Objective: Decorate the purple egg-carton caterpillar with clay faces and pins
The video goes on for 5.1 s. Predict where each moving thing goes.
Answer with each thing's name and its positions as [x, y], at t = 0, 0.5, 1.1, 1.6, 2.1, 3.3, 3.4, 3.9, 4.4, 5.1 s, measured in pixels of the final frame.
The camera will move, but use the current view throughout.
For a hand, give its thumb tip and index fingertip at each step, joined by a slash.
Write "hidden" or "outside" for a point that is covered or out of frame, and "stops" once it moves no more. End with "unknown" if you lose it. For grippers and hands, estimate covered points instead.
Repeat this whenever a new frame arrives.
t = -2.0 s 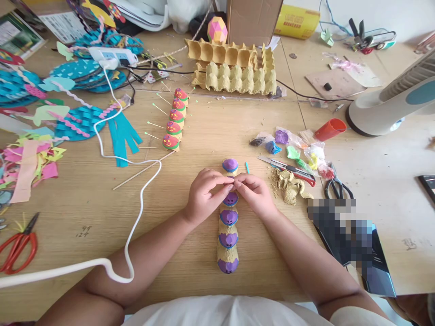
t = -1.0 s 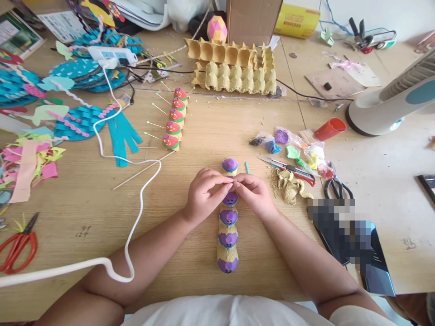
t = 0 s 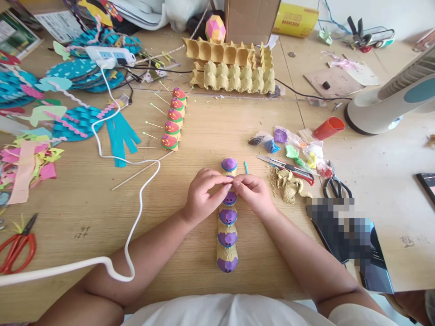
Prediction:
right hand: [231, 181]/[231, 189] [230, 181]/[228, 188] [234, 179]/[227, 184] [233, 180]/[226, 175] [231, 182]/[230, 181] [229, 187]/[228, 187] [229, 186]/[228, 186] [230, 185]/[231, 184] stops

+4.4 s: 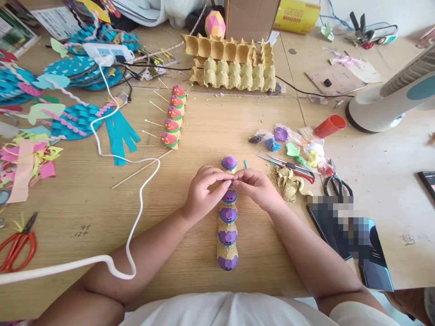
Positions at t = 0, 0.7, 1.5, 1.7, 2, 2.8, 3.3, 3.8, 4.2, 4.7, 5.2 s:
thin metal pin tool: [234, 178] [234, 179] [238, 183] [238, 183] [238, 183] [244, 168] [245, 166] [245, 172] [247, 179] stops
left hand: [230, 180]/[233, 179] [230, 181]/[234, 179] [233, 185]/[238, 184] [233, 185]/[238, 184] [233, 185]/[237, 183] [221, 172]/[223, 162] [221, 172]/[223, 162] [221, 172]/[224, 163] [222, 172]/[225, 162] [225, 174]/[226, 155] [226, 173]/[229, 161]
right hand: [230, 183]/[231, 182] [232, 182]/[233, 183] [235, 188]/[236, 190] [235, 188]/[236, 190] [234, 188]/[236, 190] [246, 169]/[246, 165] [246, 167]/[249, 161] [242, 170]/[248, 163] [239, 170]/[248, 161] [233, 166]/[238, 148] [231, 167]/[235, 148]

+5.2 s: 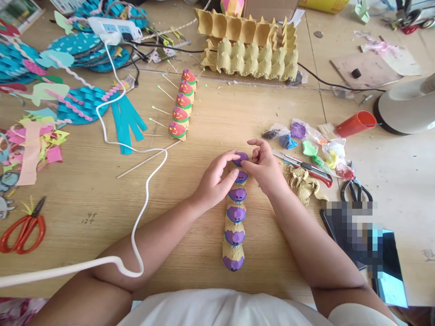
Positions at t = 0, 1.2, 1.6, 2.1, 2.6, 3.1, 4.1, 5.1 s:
thin metal pin tool: [258, 180] [258, 180] [258, 180] [259, 179] [259, 181] [257, 160] [244, 172] [238, 170]
left hand: [237, 170]/[241, 157] [236, 168]/[241, 161] [236, 168]/[241, 160] [234, 166]/[239, 161] [234, 165]/[239, 160] [234, 167]/[235, 160] [242, 179]/[242, 177] [230, 173]/[232, 173]
right hand: [242, 163]/[248, 144] [243, 163]/[247, 144] [243, 163]/[247, 144] [257, 152]/[258, 143] [239, 158]/[246, 148] [280, 129]/[262, 140] [273, 141]/[236, 144] [235, 173]/[233, 175]

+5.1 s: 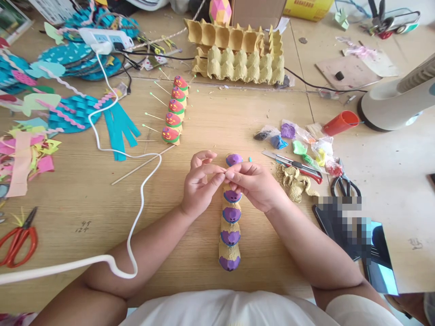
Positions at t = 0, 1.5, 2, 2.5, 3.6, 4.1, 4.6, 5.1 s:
thin metal pin tool: [229, 171] [245, 177] [241, 178] [240, 178] [239, 180] [239, 180] [239, 182] [244, 182]
left hand: [223, 174]/[224, 175] [238, 181]/[238, 175] [239, 182]/[241, 181] [234, 177]/[236, 178] [236, 180]/[237, 181] [235, 180]/[237, 180] stops
right hand: [225, 173]/[226, 176] [245, 173]/[246, 186] [240, 181]/[240, 189] [237, 184]/[238, 178] [239, 183]/[238, 183] [239, 183]/[237, 183] [239, 186]/[239, 186] [246, 182]/[244, 192]

